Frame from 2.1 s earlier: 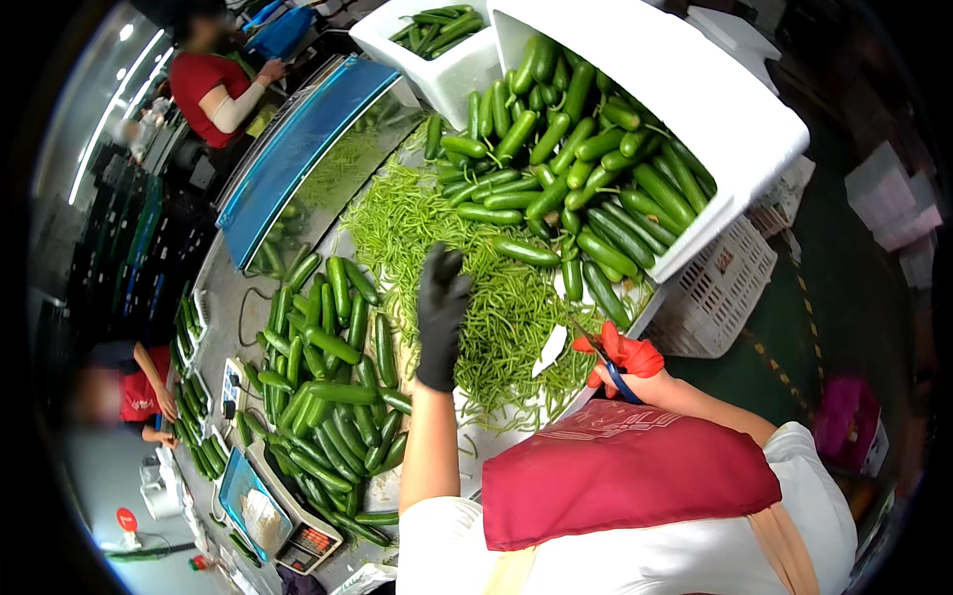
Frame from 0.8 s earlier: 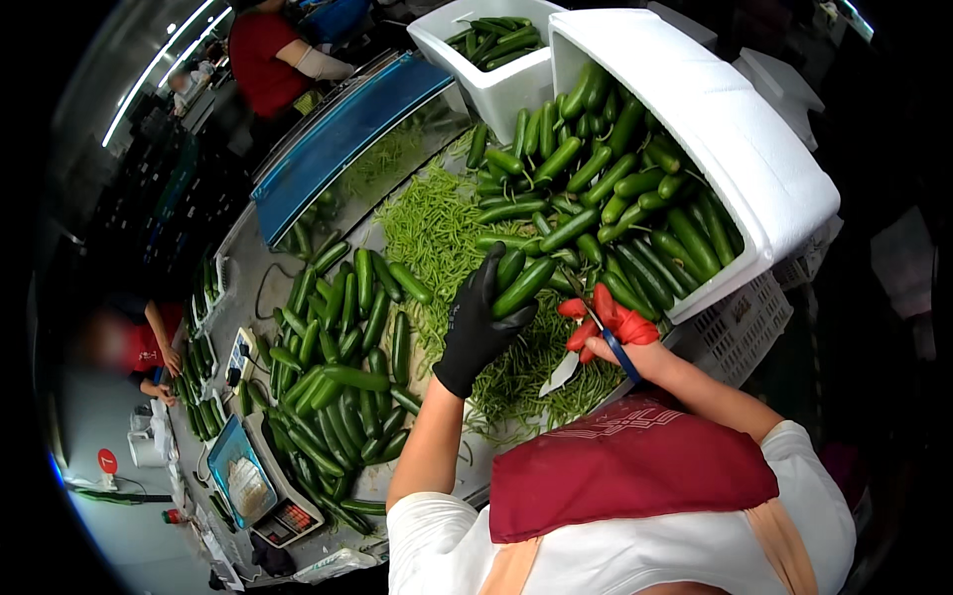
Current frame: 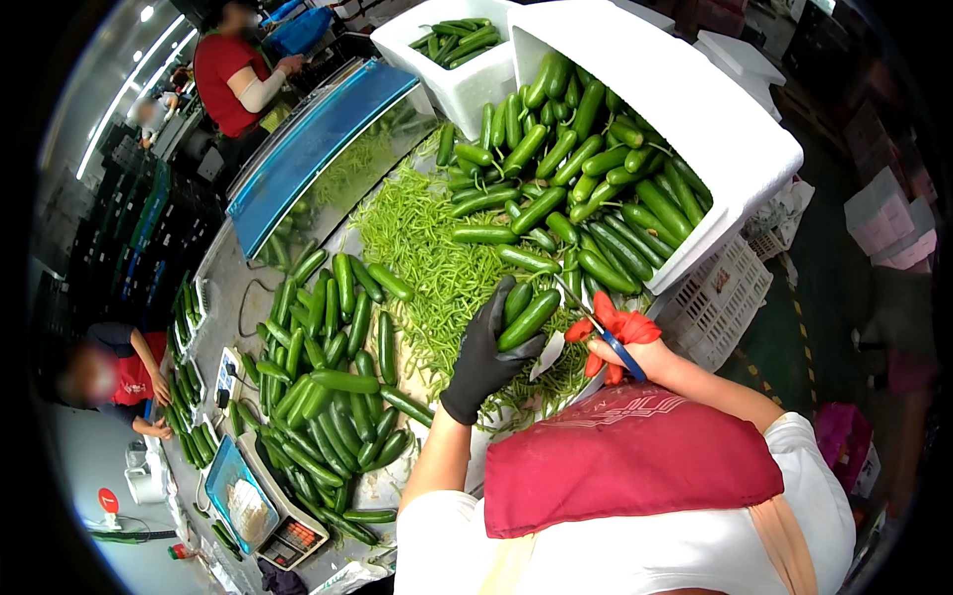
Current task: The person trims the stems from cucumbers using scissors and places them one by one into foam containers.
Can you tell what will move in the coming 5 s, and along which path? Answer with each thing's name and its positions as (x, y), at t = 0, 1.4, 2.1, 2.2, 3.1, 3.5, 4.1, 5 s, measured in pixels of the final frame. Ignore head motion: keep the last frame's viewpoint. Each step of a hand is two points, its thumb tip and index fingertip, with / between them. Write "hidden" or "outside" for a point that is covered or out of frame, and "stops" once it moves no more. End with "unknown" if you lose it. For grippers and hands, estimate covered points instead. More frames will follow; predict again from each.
blue-handled scissors: (602, 332) (582, 324) (565, 324) (575, 330) (590, 317) (586, 331) (578, 328) (580, 321)
pair of green cucumbers: (503, 245) (486, 223) (463, 219) (458, 219) (516, 311) (516, 307) hidden hidden
pair of green cucumbers: hidden hidden hidden hidden hidden hidden (472, 155) (444, 152)
left hand: (542, 339)/(511, 281) (487, 242)/(486, 218) (474, 241)/(463, 201) (467, 240)/(456, 205) (527, 332)/(525, 294) (538, 328)/(519, 284) (353, 334)/(312, 309) (460, 158)/(461, 141)
right hand: (590, 346)/(576, 330) (573, 335)/(560, 323) (567, 313)/(549, 331) (572, 308)/(551, 335) (583, 324)/(568, 312) (582, 349)/(565, 333) (572, 343)/(557, 329) (572, 333)/(560, 322)

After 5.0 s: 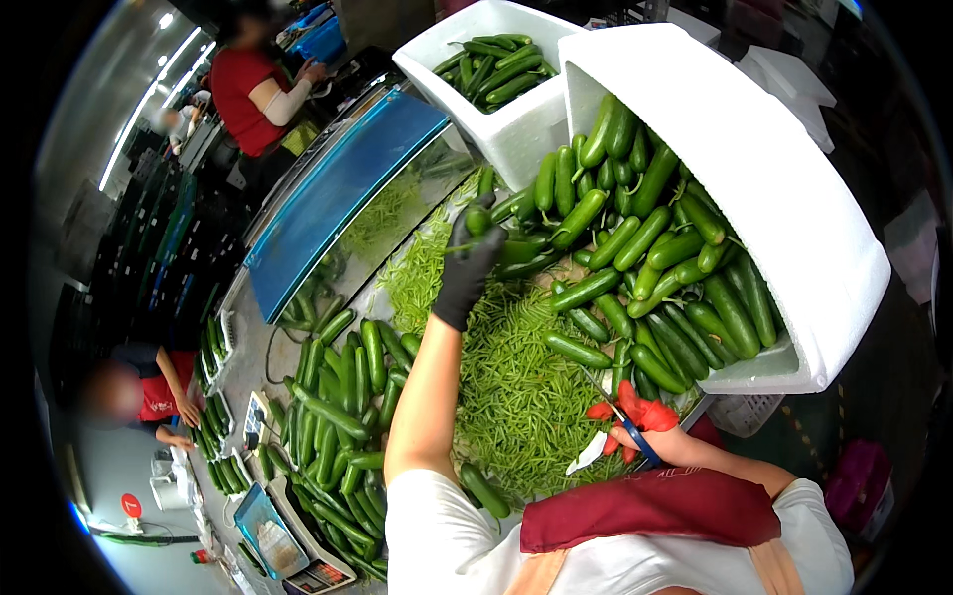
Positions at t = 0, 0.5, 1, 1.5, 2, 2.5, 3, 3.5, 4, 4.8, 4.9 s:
blue-handled scissors: (622, 419) (629, 413) (634, 417) (628, 442) (623, 440) (627, 426) (626, 428) (628, 409) (640, 410) (606, 433) (612, 433)
pair of green cucumbers: (478, 223) (527, 397) (567, 403) (575, 405) hidden hidden hidden hidden hidden hidden hidden
pair of dark green cucumbers: hidden (521, 262) (521, 262) (521, 262) (521, 262) (524, 258) (524, 276) (528, 398) (561, 429) (537, 408) (497, 419)
left hand: (498, 236)/(498, 205) (532, 378)/(551, 335) (582, 438)/(583, 379) (601, 441)/(592, 374) (429, 430)/(397, 398) (530, 284)/(509, 228) (520, 305)/(503, 239) (547, 421)/(531, 348) (567, 449)/(559, 377) (489, 393)/(523, 360) (439, 409)/(474, 375)
right hand: (613, 434)/(601, 417) (618, 427)/(612, 373) (626, 429)/(611, 402) (623, 447)/(606, 426) (610, 447)/(597, 437) (619, 437)/(605, 419) (616, 437)/(600, 416) (618, 424)/(609, 369) (628, 421)/(612, 383) (601, 431)/(590, 406) (603, 433)/(590, 410)

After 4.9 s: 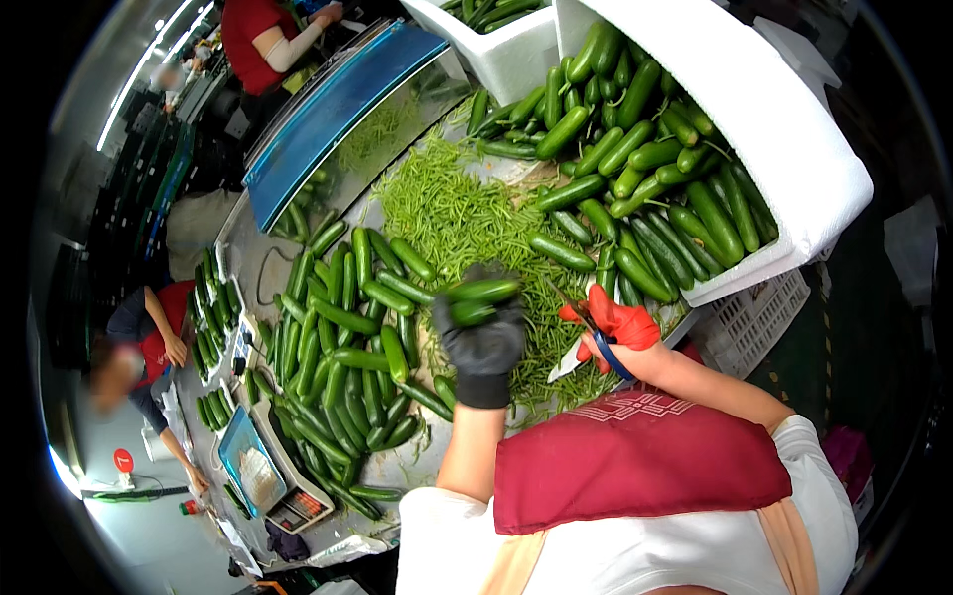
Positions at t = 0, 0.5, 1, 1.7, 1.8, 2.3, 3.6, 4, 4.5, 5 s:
blue-handled scissors: (597, 336) (618, 328) (618, 327) (611, 309) (611, 315) (595, 303) (626, 322) (633, 326) (615, 304) (613, 310)
pair of green cucumbers: (561, 132) (561, 132) (571, 131) (508, 215) (498, 231) (540, 275) hidden hidden hidden hidden
pair of green cucumbers: hidden hidden hidden (611, 82) (611, 82) (611, 82) (611, 82) (608, 81) (474, 218) (500, 274)
left hand: (423, 296)/(460, 266) (569, 156)/(522, 103) (593, 151)/(547, 80) (464, 186)/(500, 175) (453, 204)/(488, 190) (497, 242)/(535, 220) (536, 114)/(504, 100) (640, 108)/(607, 83) (458, 233)/(451, 219) (477, 286)/(460, 264)
right hand: (588, 335)/(574, 310) (610, 337)/(600, 306) (608, 334)/(599, 302) (601, 320)/(594, 280) (596, 319)/(589, 279) (598, 312)/(586, 264) (613, 329)/(606, 291) (618, 329)/(618, 281) (599, 316)/(592, 267) (599, 318)/(585, 280)

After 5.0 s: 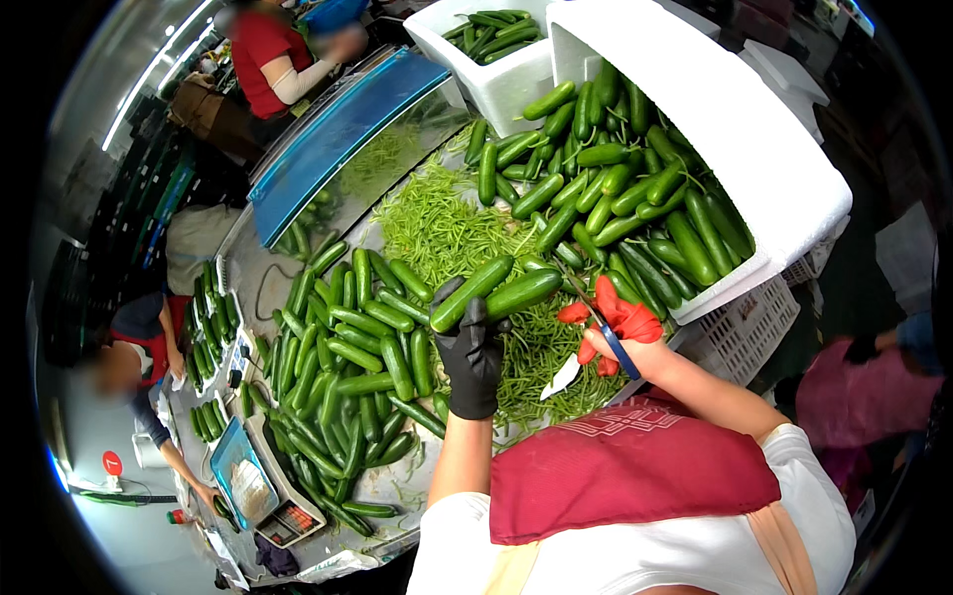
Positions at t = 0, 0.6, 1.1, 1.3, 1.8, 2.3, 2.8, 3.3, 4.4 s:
blue-handled scissors: (603, 327) (598, 323) (599, 336) (601, 339) (595, 344) (595, 344) (604, 347) (589, 322) (572, 339)
pair of green cucumbers: (496, 293) (455, 323) (304, 342) (304, 342) (304, 342) hidden hidden hidden hidden
pair of green cucumbers: hidden hidden hidden hidden hidden (510, 185) (515, 179) (498, 259) (475, 299)
green cucumber: (487, 173) (487, 173) (487, 173) (489, 173) (500, 227) (503, 241) (503, 241) hidden hidden
left hand: (474, 303)/(458, 283) (425, 340)/(428, 316) (486, 192)/(458, 171) (515, 172)/(493, 143) (522, 198)/(501, 183) (516, 218)/(509, 187) (529, 202)/(516, 168) (455, 258)/(468, 222) (424, 311)/(442, 279)
right hand: (589, 335)/(576, 299) (587, 336)/(575, 303) (591, 348)/(581, 321) (592, 350)/(582, 333) (583, 352)/(571, 335) (584, 357)/(572, 341) (593, 358)/(580, 340) (577, 330)/(574, 285) (563, 348)/(554, 316)

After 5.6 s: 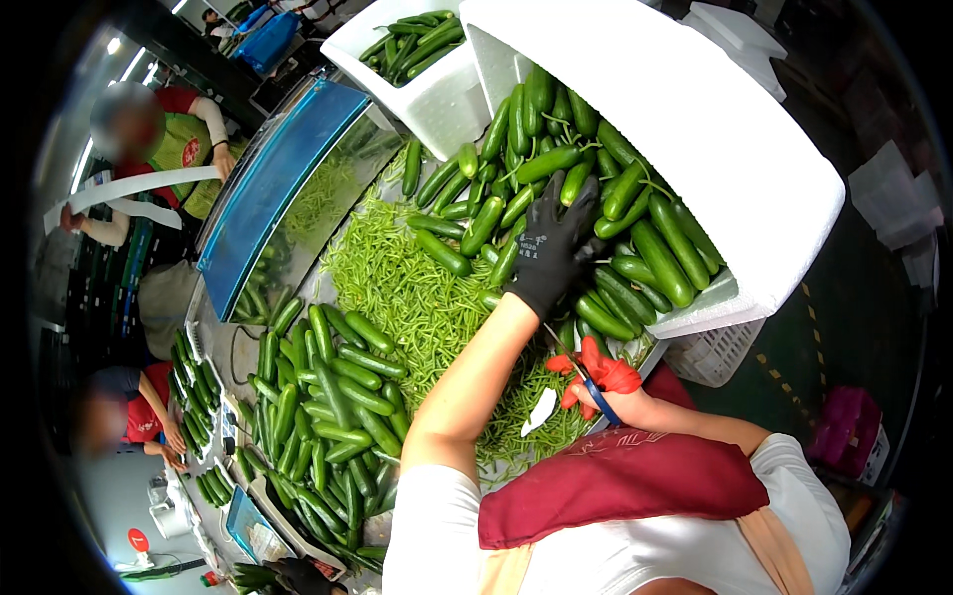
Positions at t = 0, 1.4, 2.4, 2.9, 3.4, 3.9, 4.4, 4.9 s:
blue-handled scissors: (587, 381) (565, 385) (569, 374) (579, 381) (610, 414) (653, 402) (626, 406) (580, 371)
pair of green cucumbers: (572, 190) (465, 367) (453, 386) (312, 371) hidden hidden hidden hidden
pair of green cucumbers: (610, 309) (610, 309) (610, 309) (610, 309) (610, 309) (606, 330) (493, 316) (500, 356)
left hand: (597, 245)/(597, 187) (444, 386)/(444, 353) (437, 411)/(430, 375) (327, 408)/(299, 387) (586, 352)/(594, 311) (613, 366)/(619, 353) (477, 310)/(469, 270) (455, 352)/(467, 317)
right hand: (575, 387)/(562, 361) (554, 400)/(537, 378) (557, 389)/(537, 353) (567, 398)/(552, 380) (599, 422)/(575, 397) (636, 410)/(620, 383) (612, 413)/(599, 377) (565, 377)/(554, 340)

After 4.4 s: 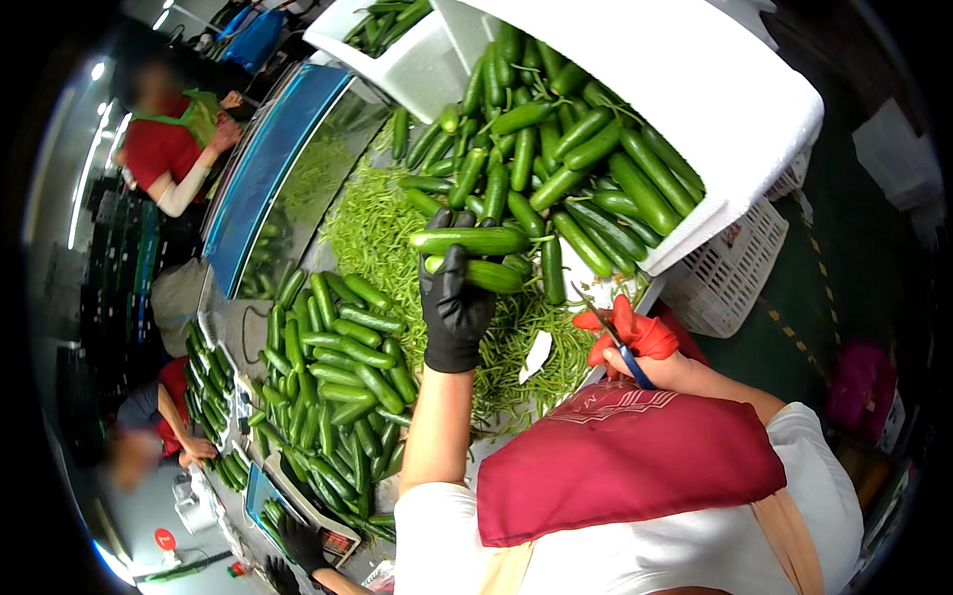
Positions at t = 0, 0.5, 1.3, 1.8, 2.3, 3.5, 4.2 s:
blue-handled scissors: (621, 347) (568, 310) (553, 340) (611, 324) (629, 324) (629, 333) (576, 307)
pair of green cucumbers: (474, 257) (484, 301) (461, 307) hidden hidden hidden hidden
pair of green cucumbers: (567, 257) (567, 257) (567, 257) (567, 257) (571, 243) (517, 255) (469, 289)
left hand: (457, 252)/(449, 216) (441, 298)/(452, 265) (414, 318)/(438, 284) (515, 302)/(489, 260) (583, 299)/(595, 258) (545, 268)/(522, 219) (409, 295)/(448, 258)
right hand: (607, 354)/(590, 317) (554, 317)/(539, 280) (542, 344)/(524, 316) (598, 332)/(584, 306) (615, 331)/(602, 301) (615, 339)/(602, 306) (560, 318)/(549, 290)

